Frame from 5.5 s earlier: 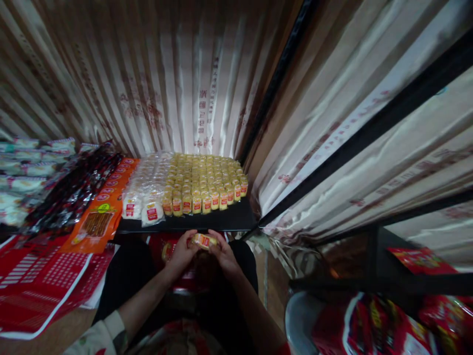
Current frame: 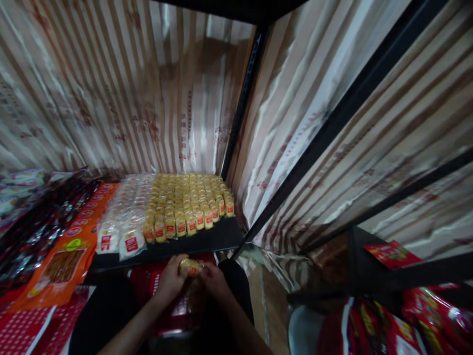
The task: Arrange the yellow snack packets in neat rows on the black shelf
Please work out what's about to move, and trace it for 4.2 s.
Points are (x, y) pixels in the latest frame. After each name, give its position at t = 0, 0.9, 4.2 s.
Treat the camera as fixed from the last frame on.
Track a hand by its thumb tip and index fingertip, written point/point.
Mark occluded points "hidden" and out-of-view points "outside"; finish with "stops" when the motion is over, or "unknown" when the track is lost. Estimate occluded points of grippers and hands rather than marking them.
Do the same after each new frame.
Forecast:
yellow snack packet: (191, 267) (222, 209) (222, 213)
left hand: (186, 267)/(188, 257) (226, 214)/(228, 209) unknown
right hand: (199, 268)/(197, 269) (228, 230)/(228, 218) (183, 281)/(180, 273)

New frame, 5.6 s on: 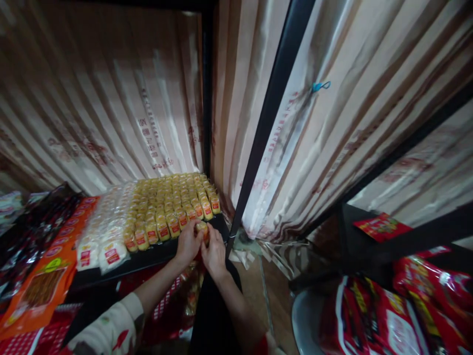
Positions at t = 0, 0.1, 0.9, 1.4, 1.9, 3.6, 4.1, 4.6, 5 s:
yellow snack packet: (202, 229) (205, 223) (218, 205) (216, 203) (216, 209) stops
yellow snack packet: hidden hidden hidden hidden hidden (173, 280) (177, 266) (197, 249) (201, 226)
left hand: (201, 231)/(201, 223) (203, 224)/(204, 218) (216, 207)/(218, 202) (212, 207)/(216, 200) (184, 265)/(194, 263) (163, 290)/(165, 280) (162, 279)/(166, 266) (187, 249)/(192, 242) (196, 227)/(202, 212)
right hand: (205, 239)/(207, 223) (207, 233)/(211, 218) (213, 226)/(219, 210) (213, 223)/(217, 209) (210, 228)/(209, 218) unknown

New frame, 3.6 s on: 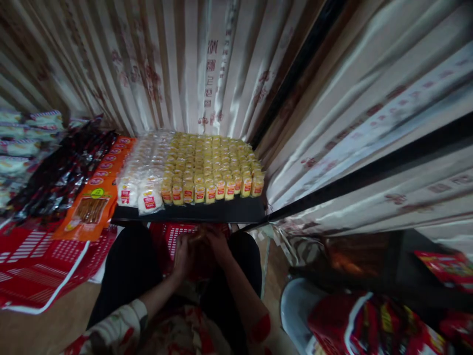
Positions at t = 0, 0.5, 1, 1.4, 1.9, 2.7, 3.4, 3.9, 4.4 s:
yellow snack packet: (198, 238) (209, 231) (232, 223) (240, 202) (242, 191) (249, 185) stops
left hand: (190, 244)/(193, 237) (198, 240)/(203, 231) (229, 223)/(235, 217) (240, 203)/(252, 190) (240, 191)/(248, 183) (238, 206)/(247, 197) (237, 207)/(246, 198) (237, 208)/(244, 199) (213, 257)/(217, 251)

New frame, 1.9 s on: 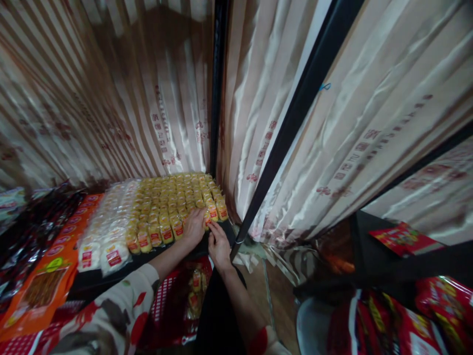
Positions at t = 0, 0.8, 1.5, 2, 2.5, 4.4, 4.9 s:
left hand: (202, 219)/(208, 210) (204, 234)/(211, 224) (203, 236)/(210, 225) (204, 237)/(209, 226) (191, 303)/(195, 294) unknown
right hand: (213, 235)/(207, 224) (212, 235)/(206, 223) (215, 228)/(212, 213) (214, 229)/(210, 214) (191, 278)/(185, 275) unknown

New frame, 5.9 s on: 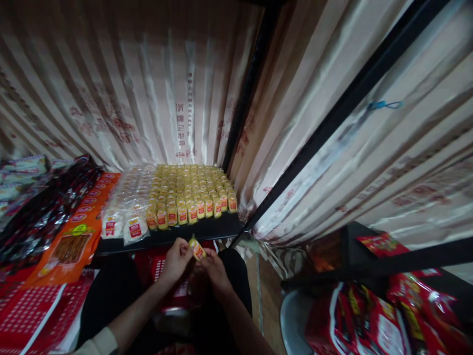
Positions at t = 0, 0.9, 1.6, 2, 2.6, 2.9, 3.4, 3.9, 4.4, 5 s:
yellow snack packet: (197, 250) (227, 206) (226, 206) (223, 203) stops
left hand: (192, 248)/(188, 250) (227, 208)/(229, 205) (221, 221)/(229, 212) (222, 222)/(228, 214) (221, 223)/(226, 215) (223, 223)/(229, 215) (232, 221)/(237, 211) (231, 220)/(236, 208) (229, 216)/(237, 205) (232, 221)/(238, 209)
right hand: (201, 256)/(201, 252) (230, 224)/(229, 210) (230, 223)/(227, 209) (236, 217)/(236, 208) (232, 201)/(233, 196) (237, 201)/(235, 195) (244, 194)/(241, 190) (237, 182)/(234, 182) (235, 178)/(227, 182) (232, 173)/(225, 174)

